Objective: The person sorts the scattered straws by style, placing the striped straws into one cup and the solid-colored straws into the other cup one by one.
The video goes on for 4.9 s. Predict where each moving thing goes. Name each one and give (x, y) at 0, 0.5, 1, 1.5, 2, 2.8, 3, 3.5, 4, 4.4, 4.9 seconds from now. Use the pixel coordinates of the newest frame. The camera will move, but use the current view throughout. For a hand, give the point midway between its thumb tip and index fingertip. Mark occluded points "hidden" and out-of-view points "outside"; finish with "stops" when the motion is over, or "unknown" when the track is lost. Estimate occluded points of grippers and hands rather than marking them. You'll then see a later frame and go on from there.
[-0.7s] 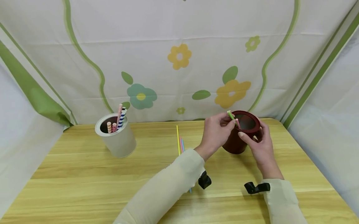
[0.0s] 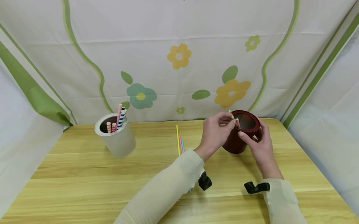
yellow straw: (178, 141) (178, 141) (178, 141) (178, 141) (178, 141) (177, 147) (177, 148) (176, 142) (176, 131) (180, 123) (187, 117)
left hand: (237, 119) (231, 125) (203, 133) (178, 141) (178, 139) (178, 140) (176, 141) (174, 131) (171, 121) (175, 115) (181, 110)

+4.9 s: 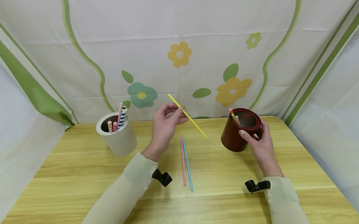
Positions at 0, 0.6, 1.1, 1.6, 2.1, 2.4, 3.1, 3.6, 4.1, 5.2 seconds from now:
yellow straw: (188, 116) (203, 102) (214, 102) (218, 105) (226, 108) (229, 112) (232, 112) (236, 116) (235, 118) (235, 119)
left hand: (182, 109) (199, 98) (209, 99) (216, 103) (229, 109) (235, 115) (236, 116) (236, 114) (236, 115) (216, 127)

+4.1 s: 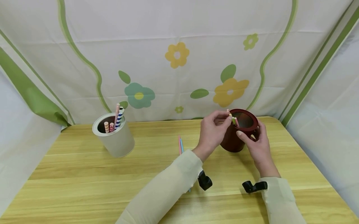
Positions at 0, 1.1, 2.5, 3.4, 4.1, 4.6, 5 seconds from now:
pink straw: (180, 145) (180, 145) (180, 145) (180, 161) (178, 161) (177, 159) (179, 149)
left hand: (233, 116) (213, 128) (178, 139) (181, 147) (179, 145) (177, 142) (175, 130)

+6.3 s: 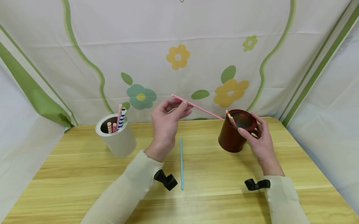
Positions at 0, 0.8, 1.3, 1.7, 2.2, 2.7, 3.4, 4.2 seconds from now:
pink straw: (198, 107) (215, 111) (222, 113) (227, 115) (227, 114) (228, 115) stops
left hand: (186, 101) (208, 106) (219, 107) (229, 113) (230, 114) (231, 114) (227, 113) (190, 130)

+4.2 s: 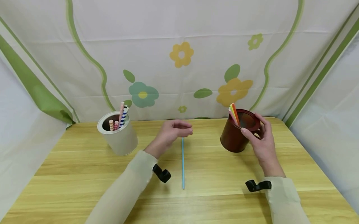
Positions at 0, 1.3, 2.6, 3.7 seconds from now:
light blue straw: (183, 163) (183, 162) (193, 150) (210, 112)
left hand: (192, 129) (183, 146) (190, 128) (196, 102)

